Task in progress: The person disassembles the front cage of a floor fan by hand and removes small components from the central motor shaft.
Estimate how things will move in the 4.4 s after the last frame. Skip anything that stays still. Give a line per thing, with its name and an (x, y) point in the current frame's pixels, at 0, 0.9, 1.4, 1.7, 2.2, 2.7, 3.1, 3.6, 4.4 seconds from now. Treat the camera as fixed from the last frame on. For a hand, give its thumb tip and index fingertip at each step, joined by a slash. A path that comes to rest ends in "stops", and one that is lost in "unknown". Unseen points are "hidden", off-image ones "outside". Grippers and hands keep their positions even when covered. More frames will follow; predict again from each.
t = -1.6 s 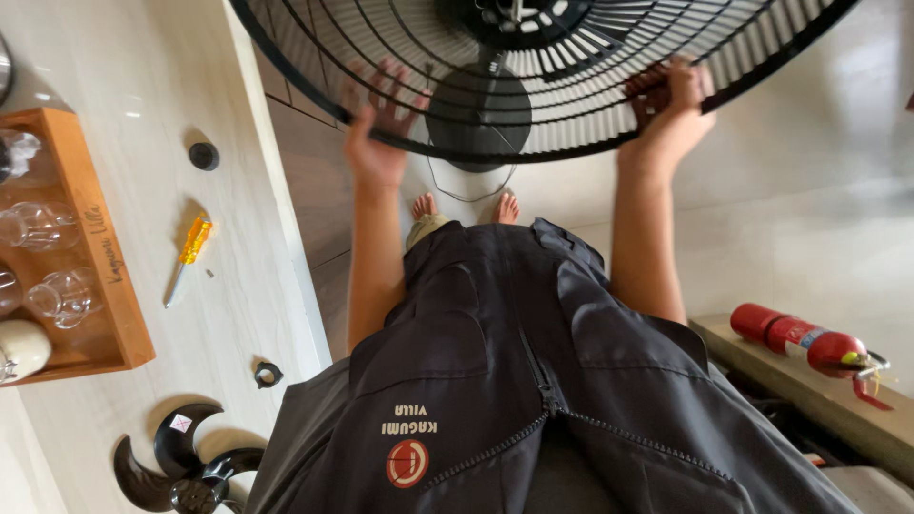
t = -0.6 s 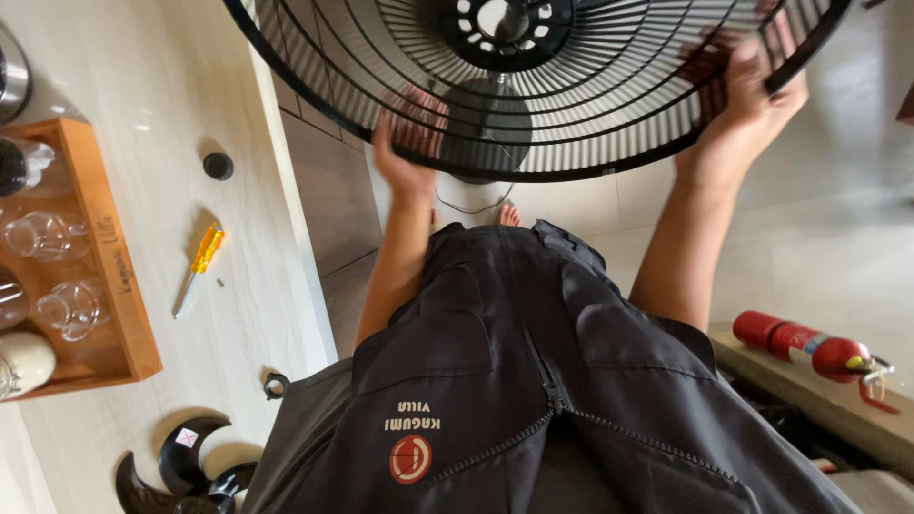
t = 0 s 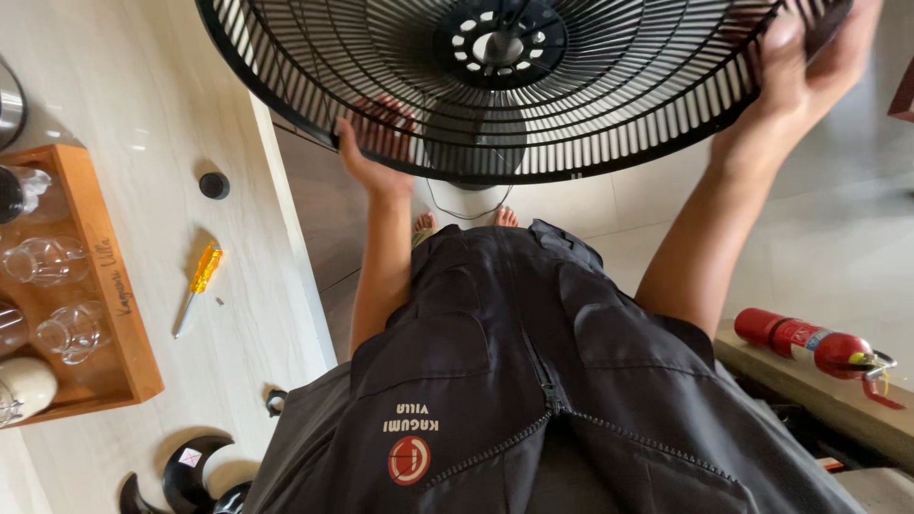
round black fan grille: (498, 47) (532, 77) (534, 63) (516, 65) (514, 33) (516, 21) (500, 20) stops
left hand: (339, 123)/(364, 100) (410, 166)/(413, 127) (427, 162)/(431, 124) (421, 155)/(425, 122) (411, 135)/(422, 102) (409, 102)/(432, 89) (411, 104)/(435, 91) (421, 103)/(464, 103) (417, 108)/(466, 115)
right hand: (776, 27)/outside (768, 92)/(759, 48) (760, 77)/(804, 74) (568, 125)/(590, 103) (482, 74)/(507, 24) (487, 32)/(496, 22) (472, 33)/(481, 23) (474, 35)/(483, 27) (493, 18)/(499, 13)

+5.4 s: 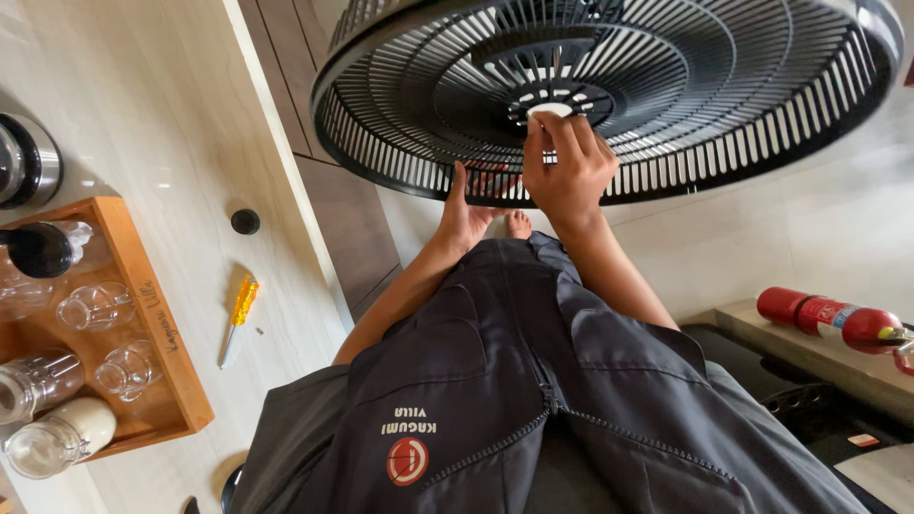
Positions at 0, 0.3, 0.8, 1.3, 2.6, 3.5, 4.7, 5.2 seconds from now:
round black fan grille: (557, 104) (556, 99) (551, 55) (545, 53) (554, 70) (556, 76) (561, 65) (584, 69)
left hand: (455, 163)/(498, 163) (455, 158)/(498, 155) (458, 139)/(508, 139) (458, 145)/(504, 141) (510, 125)/(497, 112) (528, 127)/(505, 96) (501, 167)/(502, 148) (448, 153)/(446, 133)
right hand: (536, 119)/(537, 120) (536, 118)/(539, 110) (542, 114)/(542, 76) (540, 123)/(542, 82) (546, 125)/(549, 103) (573, 112)/(598, 90) (566, 114)/(570, 108) (553, 116)/(576, 104)

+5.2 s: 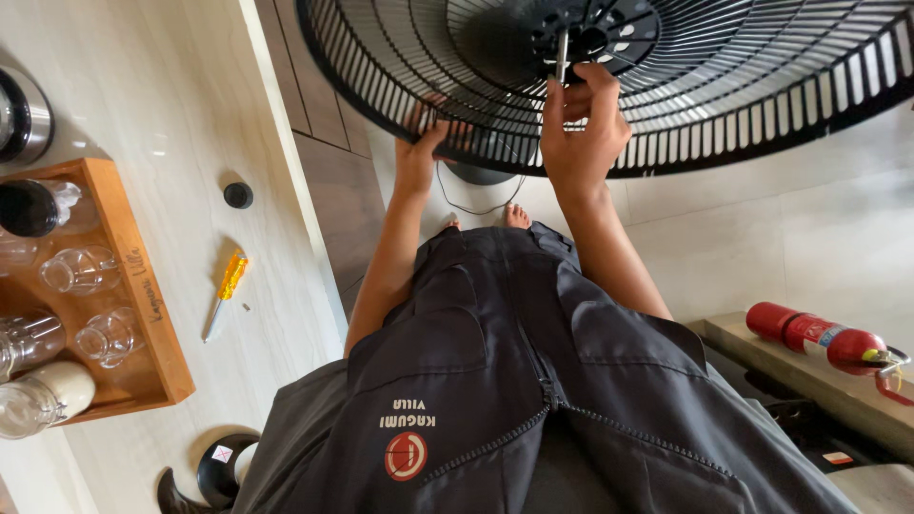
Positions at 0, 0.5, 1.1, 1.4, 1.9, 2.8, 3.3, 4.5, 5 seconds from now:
round black fan grille: (588, 37) (578, 19) (578, 23) (577, 25) (567, 23) (565, 24) (559, 29) (571, 31) (571, 25)
left hand: (442, 122)/(442, 101) (447, 122)/(446, 102) (446, 124)/(444, 105) (445, 127)/(443, 108) (441, 114)/(439, 100) (505, 117)/(524, 119) (554, 77)/(563, 103) (532, 82)/(540, 90) (544, 93)/(540, 43)
right hand: (552, 83)/(576, 70) (548, 76)/(571, 61) (550, 74)/(572, 63) (549, 77)/(571, 66) (546, 74)/(565, 59) (550, 84)/(563, 58) (548, 69)/(577, 44) (537, 65)/(595, 49) (550, 69)/(594, 43)

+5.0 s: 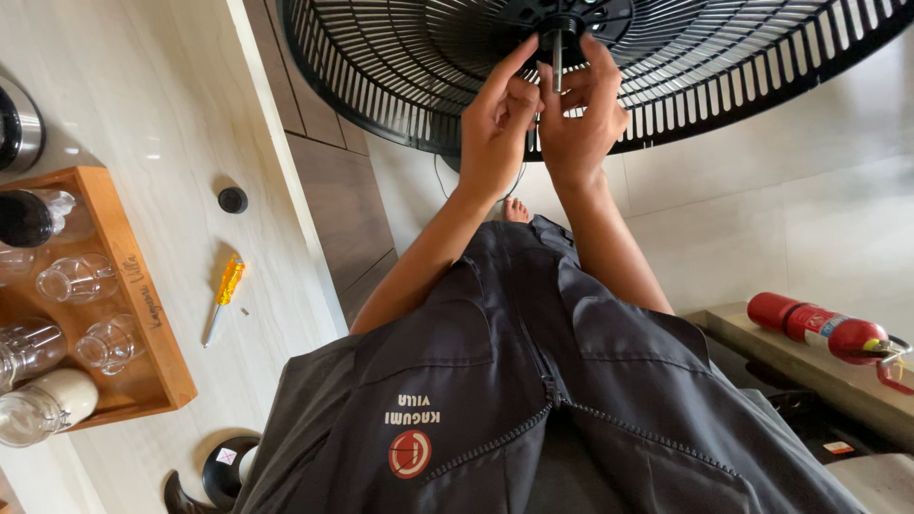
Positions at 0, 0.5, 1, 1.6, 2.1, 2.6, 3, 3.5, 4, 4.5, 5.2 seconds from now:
round black fan grille: (563, 23) (526, 52) (526, 52) (526, 52) (526, 52) (526, 52) (526, 52) outside outside outside outside
left hand: (537, 91)/(532, 41) (522, 115)/(521, 79) (525, 148)/(535, 147) (533, 188)/(540, 187) (526, 197)/(533, 194) (519, 154)/(528, 155) (509, 88)/(518, 110) (477, 67)/(482, 62) (478, 77)/(481, 65) (493, 78)/(497, 71) (523, 89)/(528, 78)
right hand: (542, 67)/(586, 40) (537, 89)/(570, 55) (535, 147)/(540, 131) (554, 190)/(555, 184) (547, 204)/(547, 199) (534, 160)/(534, 156) (544, 92)/(544, 95) (532, 98)/(528, 111) (549, 81)/(530, 80) (570, 92)/(554, 88) (601, 91)/(590, 90)

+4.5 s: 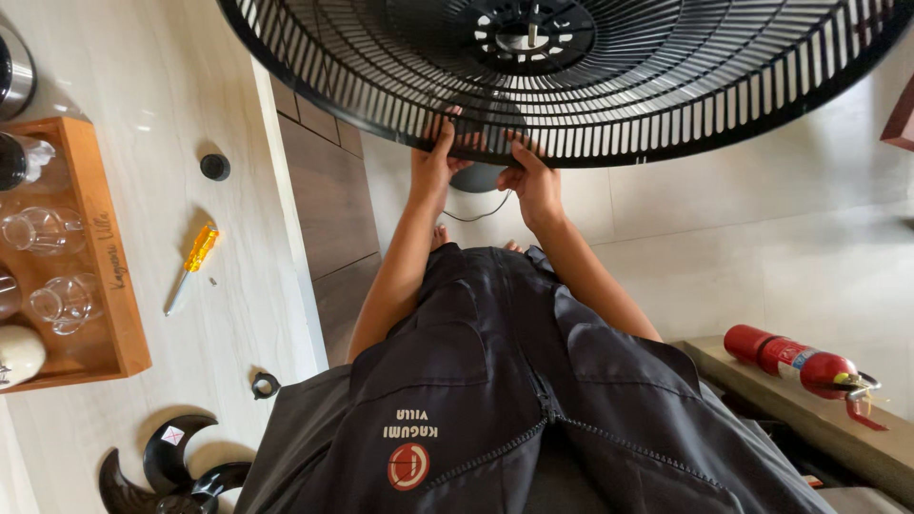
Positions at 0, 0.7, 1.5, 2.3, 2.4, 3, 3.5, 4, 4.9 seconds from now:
round black fan grille: (531, 31) (524, 22) (538, 17) (543, 31) (548, 36) (516, 97) (514, 38) (492, 18) (512, 30)
left hand: (448, 123)/(454, 116) (478, 136)/(485, 124) (514, 151)/(516, 185) (513, 69)/(530, 66) (503, 88)/(519, 94) (498, 177)/(484, 202) (469, 155)/(467, 142) (479, 152)/(470, 126) (438, 153)/(433, 129)
right hand: (519, 144)/(507, 137) (549, 146)/(540, 144) (559, 139)/(543, 138) (555, 146)/(541, 145) (560, 146)/(547, 144) (579, 139)/(570, 138) (615, 117)/(605, 119) (532, 154)/(526, 138) (609, 148)/(605, 126)

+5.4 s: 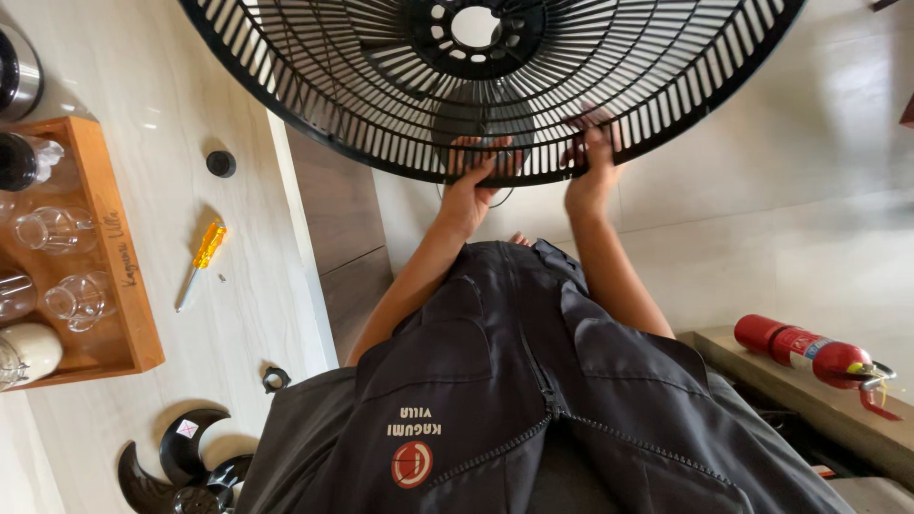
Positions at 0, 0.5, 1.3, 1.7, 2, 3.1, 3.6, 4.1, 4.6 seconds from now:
round black fan grille: (476, 26) (533, 23) (491, 53) (498, 40) (511, 49) (527, 39) (533, 17) stops
left hand: (491, 164)/(489, 140) (443, 165)/(444, 132) (480, 178)/(482, 147) (508, 174)/(512, 143) (513, 176)/(520, 152) (504, 166)/(510, 133) (514, 149)/(522, 115) (524, 153)/(526, 113) (537, 151)/(535, 121)
right hand: (594, 133)/(597, 116) (633, 142)/(626, 124) (642, 113)/(642, 108) (579, 147)/(576, 139) (589, 148)/(585, 145) (626, 134)/(614, 124) (637, 115)/(625, 107) (651, 116)/(638, 110) (673, 107)/(661, 106)

